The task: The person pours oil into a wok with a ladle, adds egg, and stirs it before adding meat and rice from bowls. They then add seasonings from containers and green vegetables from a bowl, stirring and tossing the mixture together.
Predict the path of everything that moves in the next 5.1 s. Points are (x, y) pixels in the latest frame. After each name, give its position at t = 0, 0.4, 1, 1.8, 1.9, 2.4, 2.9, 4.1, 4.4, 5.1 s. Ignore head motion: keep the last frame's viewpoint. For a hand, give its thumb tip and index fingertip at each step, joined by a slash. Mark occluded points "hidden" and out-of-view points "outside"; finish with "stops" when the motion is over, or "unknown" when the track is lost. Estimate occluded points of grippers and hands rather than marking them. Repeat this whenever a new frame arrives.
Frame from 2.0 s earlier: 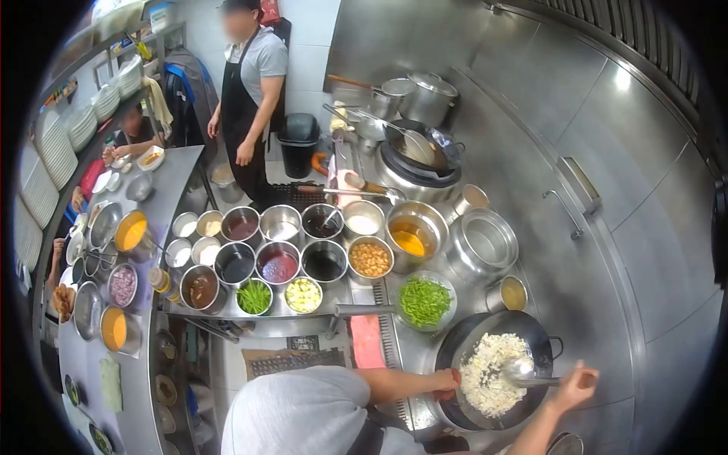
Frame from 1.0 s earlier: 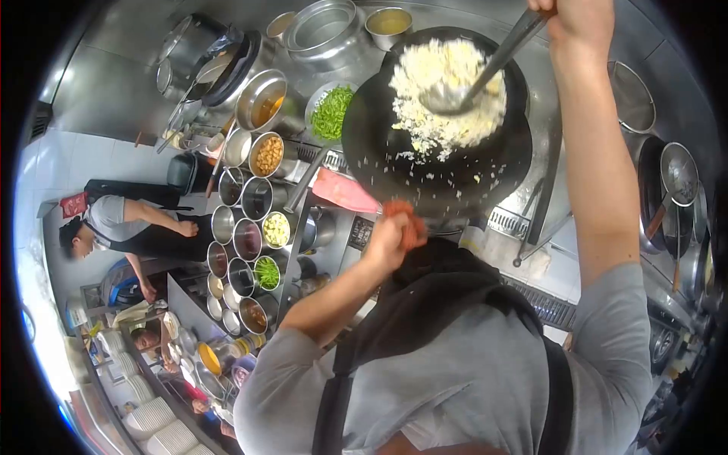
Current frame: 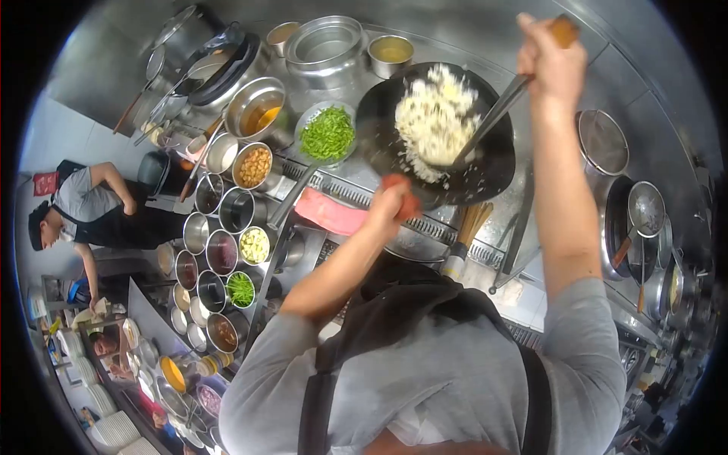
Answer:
black wok: (435, 139) (433, 119) (446, 109) (448, 110) (446, 110) (440, 110) (448, 110) (443, 110) (445, 110) (435, 116)
long steel ladle with wooden grip: (491, 117) (511, 64) (443, 45) (456, 53) (452, 44) (437, 73) (453, 71) (414, 64) (417, 77) (472, 98)
small red-orange cloth: (400, 195) (398, 178) (413, 168) (414, 169) (413, 169) (412, 167) (413, 169) (414, 168) (414, 168) (406, 167)
left hand: (406, 187)/(407, 181) (404, 174)/(405, 163) (410, 168)/(411, 159) stops
right hand: (519, 20)/(530, 32) (599, 2)/(614, 21) outside/(458, 9) (485, 5)/(492, 14) (498, 6)/(506, 18) (457, 42)/(464, 50) (496, 28)/(503, 40) (441, 33)/(449, 41) (452, 38)/(461, 49) (504, 1)/(515, 15)

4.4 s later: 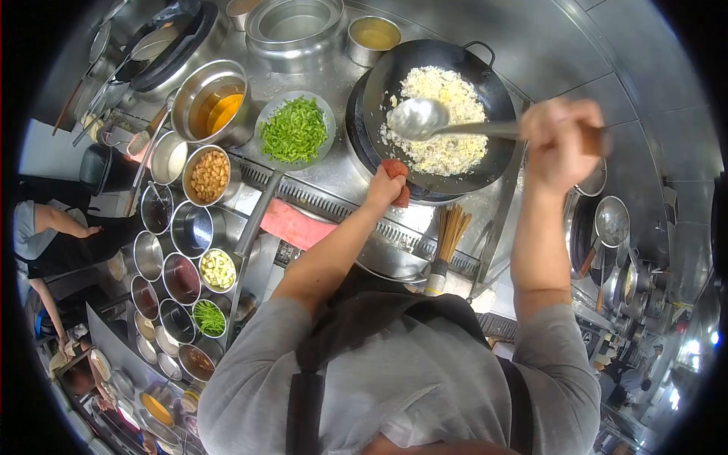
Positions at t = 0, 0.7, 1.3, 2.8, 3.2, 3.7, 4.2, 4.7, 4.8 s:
black wok: (439, 117) (437, 133) (429, 206) (434, 113) stops
long steel ladle with wooden grip: (478, 129) (509, 145) (572, 210) (496, 111) (493, 113) (504, 95) (502, 127) (494, 126) (505, 135)
small red-orange cloth: (397, 180) (397, 188) (385, 293) (397, 179) stops
left hand: (396, 176)/(392, 166) (402, 190)/(403, 179) (389, 290)/(391, 273) (394, 178)/(391, 165) (398, 181)/(393, 168) (396, 177)/(389, 166) stops
right hand: (543, 100)/(546, 117) (585, 54)/(592, 76) (687, 172)/(678, 186) (500, 43)/(510, 53) (554, 46)/(561, 61) (547, 47)/(552, 64) (549, 85)/(553, 99) (542, 86)/(547, 99) (586, 103)/(588, 117)

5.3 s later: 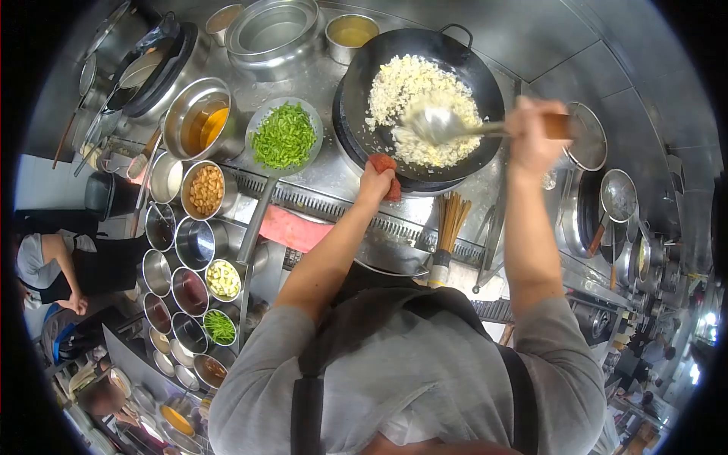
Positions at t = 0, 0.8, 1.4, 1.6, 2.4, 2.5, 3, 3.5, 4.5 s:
black wok: (422, 106) (424, 106) (430, 138) (416, 184) (415, 136) (411, 136) (416, 103) stops
long steel ladle with wooden grip: (478, 130) (473, 94) (488, 136) (552, 163) (505, 131) (539, 122) (448, 88) (465, 87) (444, 100)
small red-orange cloth: (387, 173) (386, 174) (390, 214) (376, 274) (380, 227) (376, 221) (385, 170) stops
left hand: (384, 170)/(382, 159) (390, 171)/(381, 163) (394, 214)/(394, 202) (383, 268)/(381, 255) (385, 220)/(384, 206) (381, 221)/(384, 205) (384, 169)/(382, 155) stops
right hand: (521, 96)/(529, 105) (535, 51)/(541, 64) (566, 56)/(576, 73) (664, 100)/(661, 116) (581, 52)/(596, 68) (677, 77)/(681, 96) (458, 45)/(469, 59) (490, 5)/(502, 22) (472, 77)/(481, 89)

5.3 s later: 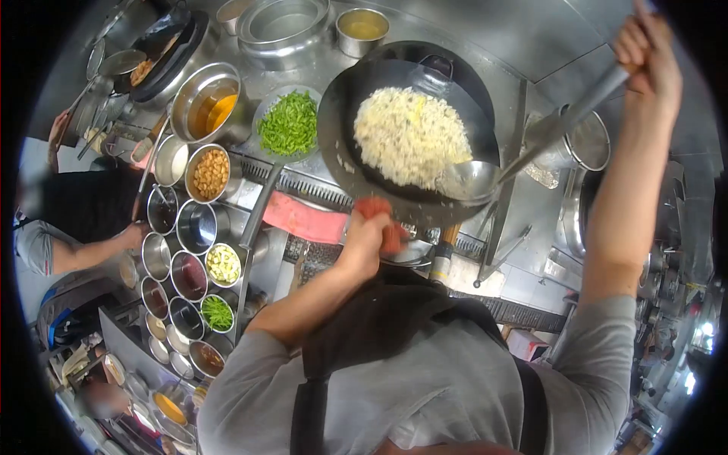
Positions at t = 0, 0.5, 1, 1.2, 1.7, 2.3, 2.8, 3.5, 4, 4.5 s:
black wok: (409, 141) (425, 155) (434, 146) (430, 120) (432, 95) (429, 97) (430, 97) (432, 99) (431, 99) (433, 132)
long steel ladle with wooden grip: (535, 150) (552, 140) (542, 150) (502, 120) (493, 64) (475, 75) (484, 57) (480, 76) (495, 75) (507, 142)
small red-orange cloth: (381, 221) (384, 240) (385, 224) (394, 194) (392, 161) (392, 162) (391, 162) (391, 162) (391, 161) (399, 200)
left hand: (390, 217)/(388, 199) (390, 239)/(390, 218) (391, 218)/(393, 205) (400, 190)/(403, 179) (396, 160)/(394, 147) (391, 163)/(390, 149) (390, 161)/(390, 150) (391, 161)/(390, 148) (388, 161)/(387, 149) (406, 194)/(408, 181)
right hand: (593, 4)/(599, 19) (661, 81)/(656, 98) (621, 53)/(623, 74) (543, 33)/(552, 49) (538, 26)/(548, 36) (511, 8)/(524, 19) (529, 13)/(534, 27) (536, 42)/(541, 55) (551, 46)/(557, 60) (584, 32)/(591, 49)

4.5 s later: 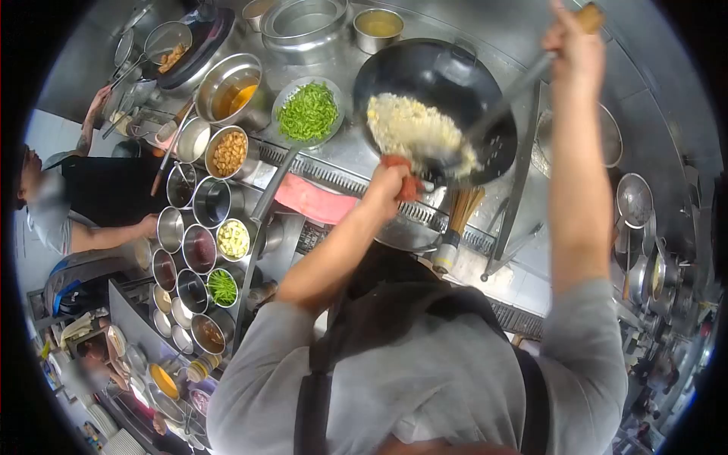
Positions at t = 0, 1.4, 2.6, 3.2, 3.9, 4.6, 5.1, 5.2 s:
black wok: (435, 113) (431, 94) (438, 90) (440, 91) (441, 91) (426, 146) (424, 152) (432, 135)
long steel ladle with wooden grip: (498, 111) (533, 33) (457, 45) (474, 73) (481, 64) (520, 94) (536, 95) (522, 107)
small red-orange cloth: (402, 176) (400, 151) (405, 153) (402, 151) (402, 150) (380, 235) (382, 237) (387, 206)
left hand: (408, 171)/(411, 160) (406, 152)/(407, 140) (401, 150)/(400, 140) (401, 149)/(400, 139) (400, 148)/(400, 139) (383, 232)/(386, 217) (387, 237)/(388, 217) (394, 201)/(394, 185)

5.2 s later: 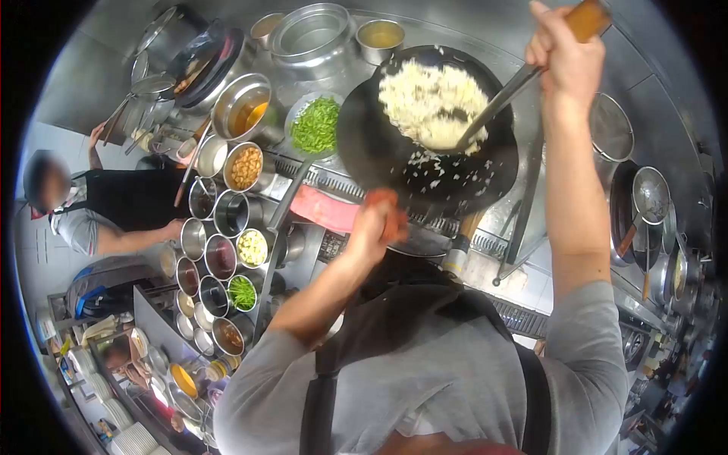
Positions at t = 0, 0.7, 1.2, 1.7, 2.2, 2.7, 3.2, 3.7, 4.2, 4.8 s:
black wok: (427, 142) (443, 97) (441, 102) (444, 102) (446, 106) (451, 123) (445, 120) (445, 117) (438, 92) (436, 97)
long steel ladle with wooden grip: (496, 105) (465, 146) (457, 127) (511, 141) (521, 169) (494, 167) (492, 172) (494, 155) (528, 102) (461, 120)
small red-orange cloth: (387, 213) (401, 157) (402, 157) (402, 157) (405, 159) (415, 185) (413, 185) (415, 192) (413, 160) (341, 206)
left hand: (392, 208)/(393, 193) (405, 155)/(410, 144) (406, 153)/(409, 144) (406, 154)/(409, 144) (410, 153)/(413, 145) (419, 180)/(421, 170) (417, 188)/(419, 176) (421, 190)/(423, 177) (418, 158)/(417, 147) (352, 204)/(335, 186)
right hand: (534, 3)/(550, 17) (480, 239)/(484, 220) (485, 206)/(483, 179) (528, 229)/(537, 206) (544, 256)/(552, 235) (531, 244)/(533, 223) (532, 260)/(533, 236) (529, 241)/(533, 216) (535, 218)/(541, 192) (489, 181)/(493, 163)

